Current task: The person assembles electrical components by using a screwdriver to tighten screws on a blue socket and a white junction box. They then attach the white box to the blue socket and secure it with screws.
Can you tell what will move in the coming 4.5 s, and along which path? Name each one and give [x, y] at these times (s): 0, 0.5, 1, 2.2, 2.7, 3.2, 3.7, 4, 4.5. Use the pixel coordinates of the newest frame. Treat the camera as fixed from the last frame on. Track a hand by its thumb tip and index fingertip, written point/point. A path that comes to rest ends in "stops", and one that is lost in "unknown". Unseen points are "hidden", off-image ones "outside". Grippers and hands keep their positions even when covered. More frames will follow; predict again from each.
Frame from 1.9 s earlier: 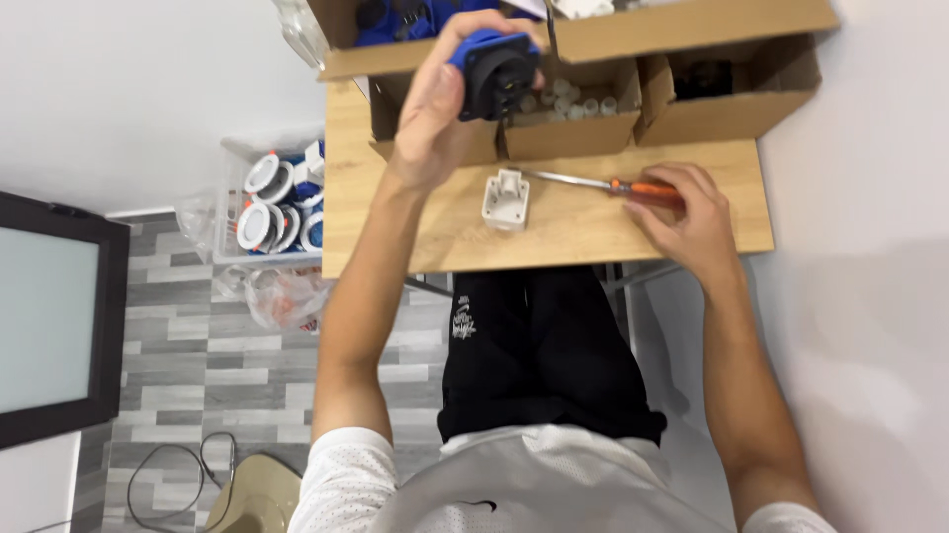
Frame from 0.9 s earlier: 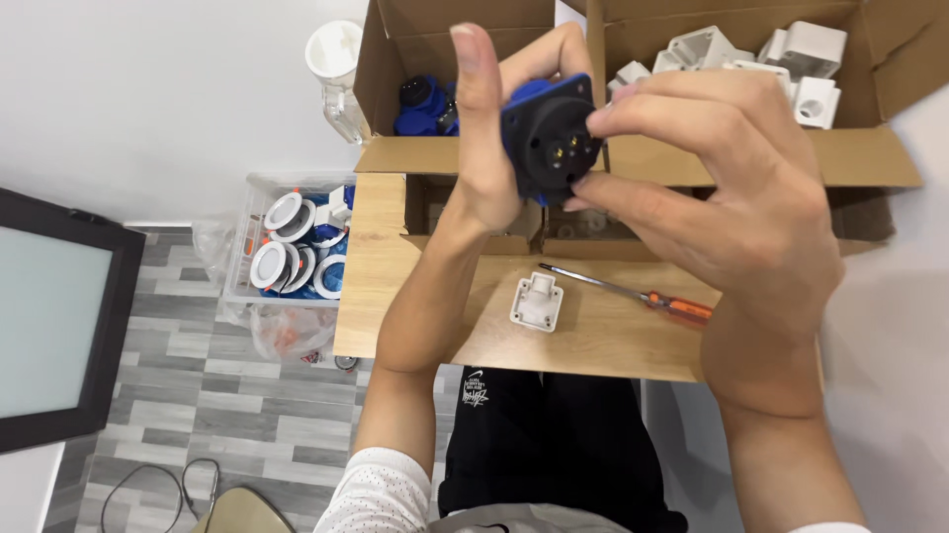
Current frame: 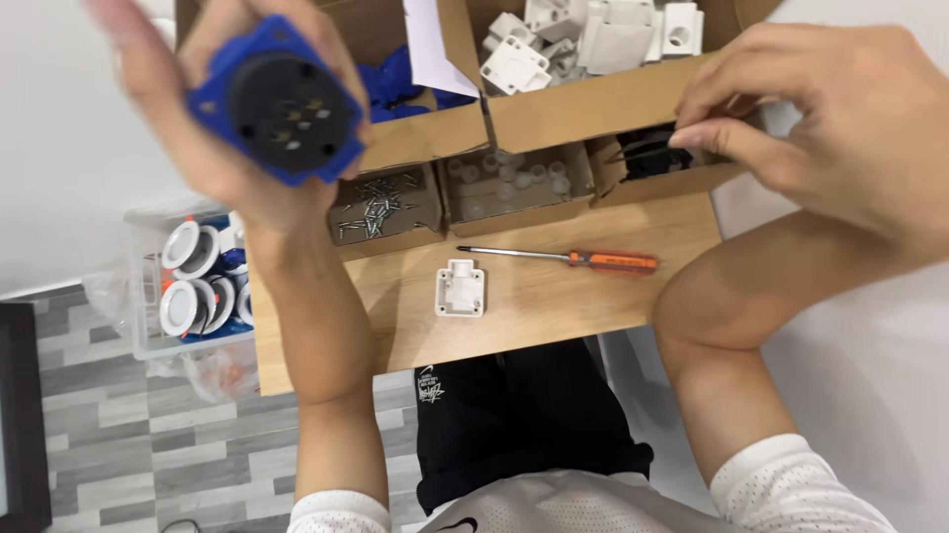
blue socket with hinged lid and black back: [282, 107] [187, 117] [204, 126] [321, 98] [261, 68] [204, 75] [218, 73] [205, 70] [157, 63]
orange-handled screwdriver: [574, 258] [574, 258] [566, 256] [799, 139] [647, 75] [474, 87] [460, 77] [485, 83] [392, 80]
left hand: [127, 53]/[343, 86] [15, 111]/[220, 82] [55, 103]/[253, 83] [396, 189]/[273, 2] [143, 92]/outside [35, 9]/[223, 10] [63, 12]/[225, 10] [41, 9]/[219, 12] outside/[182, 7]
right hand: [673, 140]/[687, 135] [709, 100]/[711, 99] [555, 288]/[551, 262] [822, 100]/[796, 52] [647, 83]/[631, 32] [547, 56]/[495, 78] [520, 59]/[474, 68] [505, 63]/[455, 80] [487, 77]/[395, 78]

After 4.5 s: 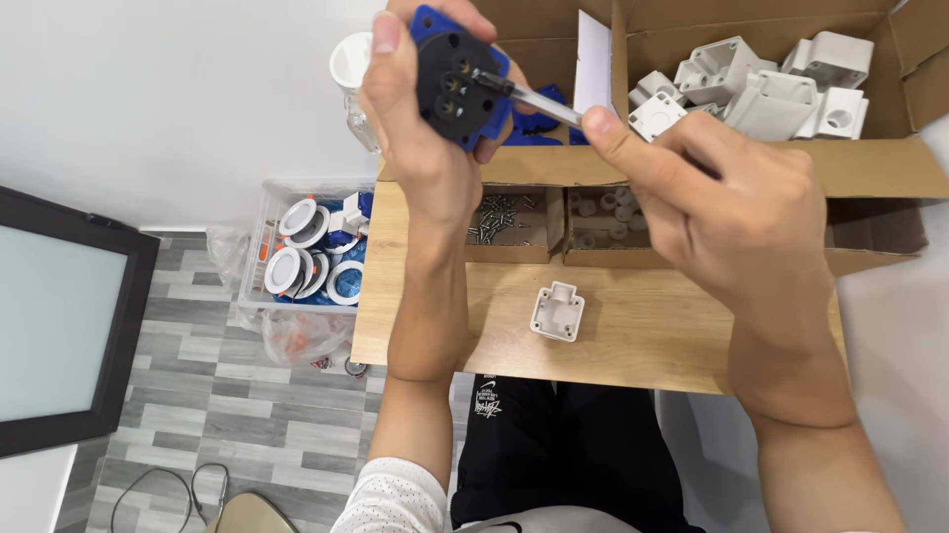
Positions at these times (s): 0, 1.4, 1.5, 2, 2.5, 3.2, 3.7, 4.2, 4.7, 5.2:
blue socket with hinged lid and black back: [461, 83] [379, 105] [395, 104] [464, 120] [466, 131] [457, 145] [491, 137] [467, 137] [487, 136] [486, 138]
orange-handled screwdriver: [581, 121] [611, 159] [593, 172] [584, 161] [584, 181] [590, 203] [618, 188] [612, 208] stops
left hand: [379, 38]/[484, 46] [286, 84]/[385, 55] [303, 79]/[405, 57] [383, 78]/[486, 72] [385, 89]/[495, 84] [383, 104]/[492, 100] [424, 91]/[525, 95] [377, 90]/[498, 89] [405, 87]/[517, 91] [409, 93]/[515, 93]
right hand: [671, 134]/[597, 121] [680, 159]/[637, 161] [678, 168]/[616, 174] [665, 164]/[604, 168] [624, 200]/[599, 179] [618, 236]/[597, 205] [665, 189]/[635, 180] [691, 194]/[626, 208] [683, 191]/[624, 198] [682, 192]/[626, 199]

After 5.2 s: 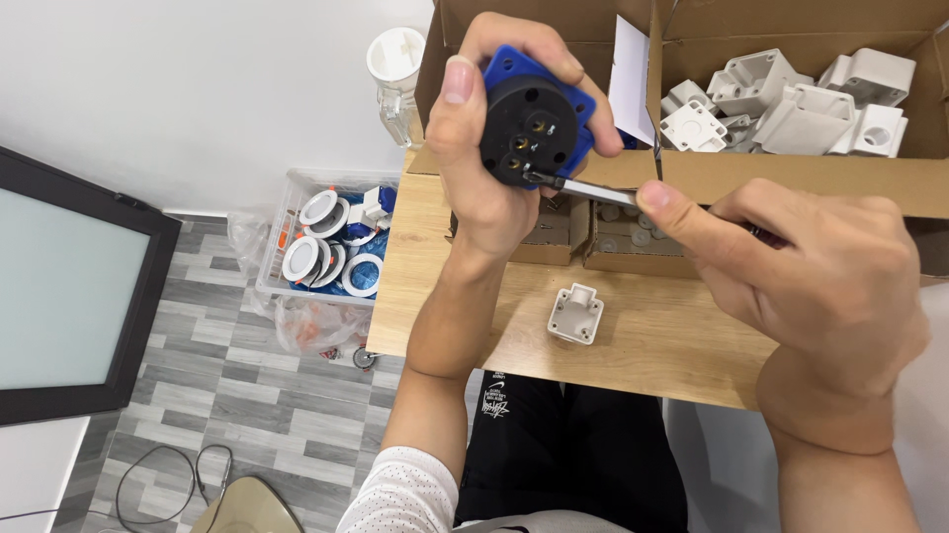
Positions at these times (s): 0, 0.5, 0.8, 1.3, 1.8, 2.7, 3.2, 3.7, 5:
blue socket with hinged lid and black back: [534, 121] [534, 121] [533, 121] [516, 126] [508, 141] [551, 36] [628, 86] [670, 144] [718, 172]
orange-handled screwdriver: [638, 200] [644, 194] [644, 194] [627, 222] [625, 227] [867, 101] [828, 144] [771, 180] [839, 207]
left hand: [465, 72]/[564, 80] [462, 73]/[562, 81] [463, 82]/[556, 78] [446, 96]/[545, 88] [438, 124]/[533, 97] [569, 97]/[482, 84] [678, 150]/[620, 5] [714, 173]/[707, 101] [701, 257]/[719, 97]
right hand: [713, 194]/[657, 197] [736, 186]/[665, 194] [738, 184]/[660, 190] [652, 240]/[617, 212] [648, 247]/[604, 215] [833, 70]/[814, 56] [757, 99]/[758, 85] [691, 182]/[719, 77] [680, 223]/[796, 112]

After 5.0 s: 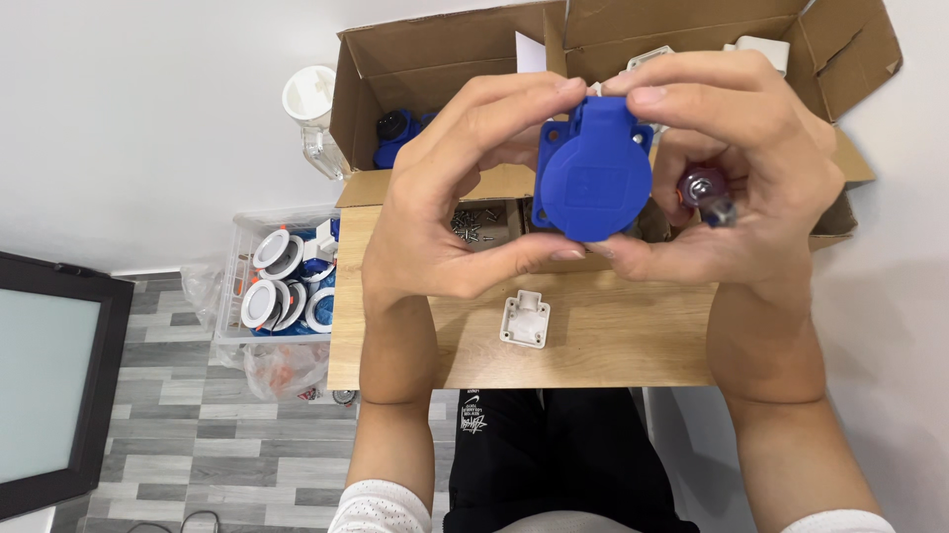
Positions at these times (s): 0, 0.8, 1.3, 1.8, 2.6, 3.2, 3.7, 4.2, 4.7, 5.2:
blue socket with hinged lid and black back: [593, 172] [594, 178] [594, 181] [597, 173] [609, 156] [611, 164] [609, 165] [607, 166] [604, 163] [598, 139]
orange-handled screwdriver: [704, 190] [706, 197] [708, 200] [730, 181] [736, 138] [734, 147] [729, 156] [752, 134] [764, 129] [716, 162]
left hand: [592, 253]/[571, 105] [587, 259]/[570, 114] [582, 257]/[570, 117] [578, 213]/[580, 110] [580, 201]/[600, 124] [587, 224]/[600, 132] [588, 227]/[597, 128] [585, 229]/[593, 132] [584, 223]/[588, 127] [574, 199]/[551, 101]
right hand: [578, 222]/[648, 108] [593, 246]/[654, 116] [593, 241]/[653, 124] [598, 236]/[637, 121] [750, 61]/[712, 91] [752, 84]/[689, 93] [743, 108]/[698, 86] [737, 120]/[688, 80] [734, 139]/[691, 83] [610, 194]/[652, 101]

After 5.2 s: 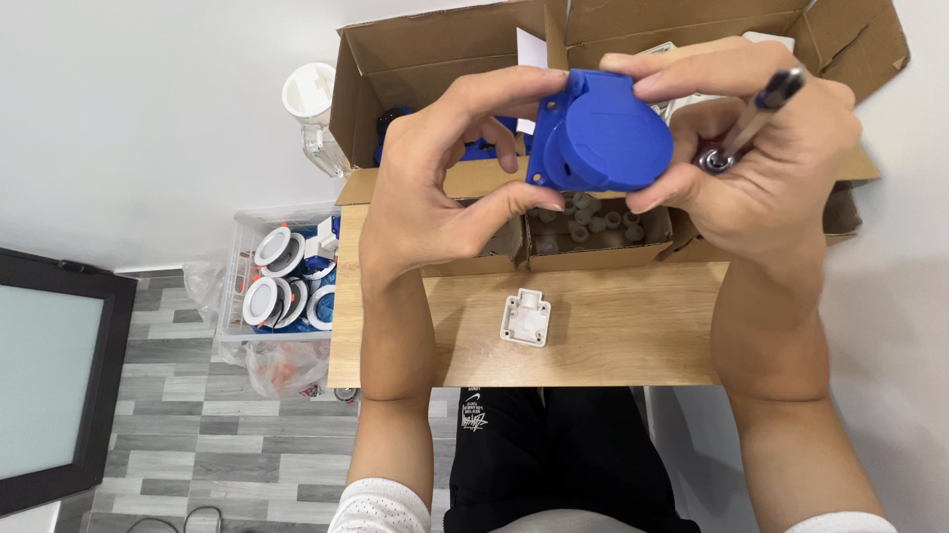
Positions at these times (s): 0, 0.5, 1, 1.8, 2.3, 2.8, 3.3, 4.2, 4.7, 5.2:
blue socket with hinged lid and black back: [599, 133] [584, 139] [572, 135] [427, 76] [473, 129] [473, 129] hidden hidden hidden hidden
orange-handled screwdriver: [719, 157] [707, 161] [697, 164] [523, 330] [510, 321] [525, 313] [607, 232] [791, 195] [718, 195] [721, 193]
white junction box: [525, 320] [525, 320] [525, 320] hidden hidden hidden [541, 239] [579, 157] [573, 176] [592, 202]
left hand: [575, 194]/[552, 94] [566, 203]/[544, 105] [561, 201]/[534, 101] [457, 118]/[432, 55] [462, 107]/[444, 73] [454, 97]/[432, 68] [490, 122]/[438, 44] [495, 98]/[560, 82] [508, 100]/[559, 116] [526, 143]/[564, 143]
right hand: [611, 189]/[654, 95] [605, 208]/[638, 106] [589, 198]/[630, 108] [520, 341]/[553, 329] [518, 372]/[490, 337] [542, 341]/[527, 328] [565, 284]/[520, 215] [641, 172]/[715, 117] [630, 191]/[612, 79] [653, 202]/[599, 132]

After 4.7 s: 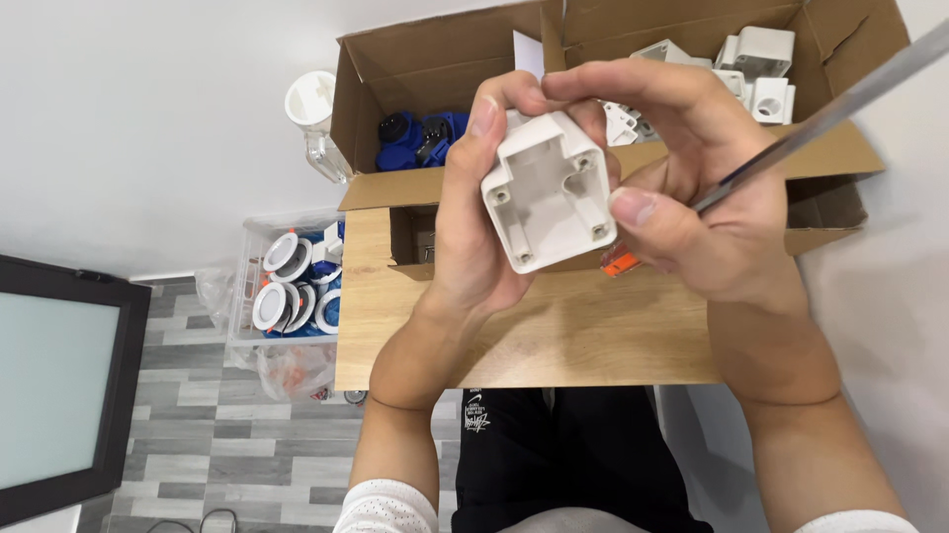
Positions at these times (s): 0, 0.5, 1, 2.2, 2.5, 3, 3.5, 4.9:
orange-handled screwdriver: [704, 201] [707, 200] [695, 239] [697, 234] [701, 238] [698, 239] [691, 242] [693, 246]
white junction box: [547, 191] [568, 217] [586, 233] [615, 240] [618, 250] [619, 256] [610, 263] [616, 276]
left hand: [492, 113]/[544, 127] [511, 155]/[549, 154] [521, 202]/[550, 181] [521, 248]/[542, 206] [516, 264]/[538, 216] [518, 264]/[542, 228] [519, 274]/[539, 231] [526, 280]/[542, 238]
right hand: [616, 199]/[597, 88] [639, 210]/[586, 141] [633, 241]/[612, 197] [641, 244]/[619, 207] [644, 257]/[617, 218] [642, 262]/[621, 234] [631, 270]/[620, 244] [635, 267]/[627, 251]

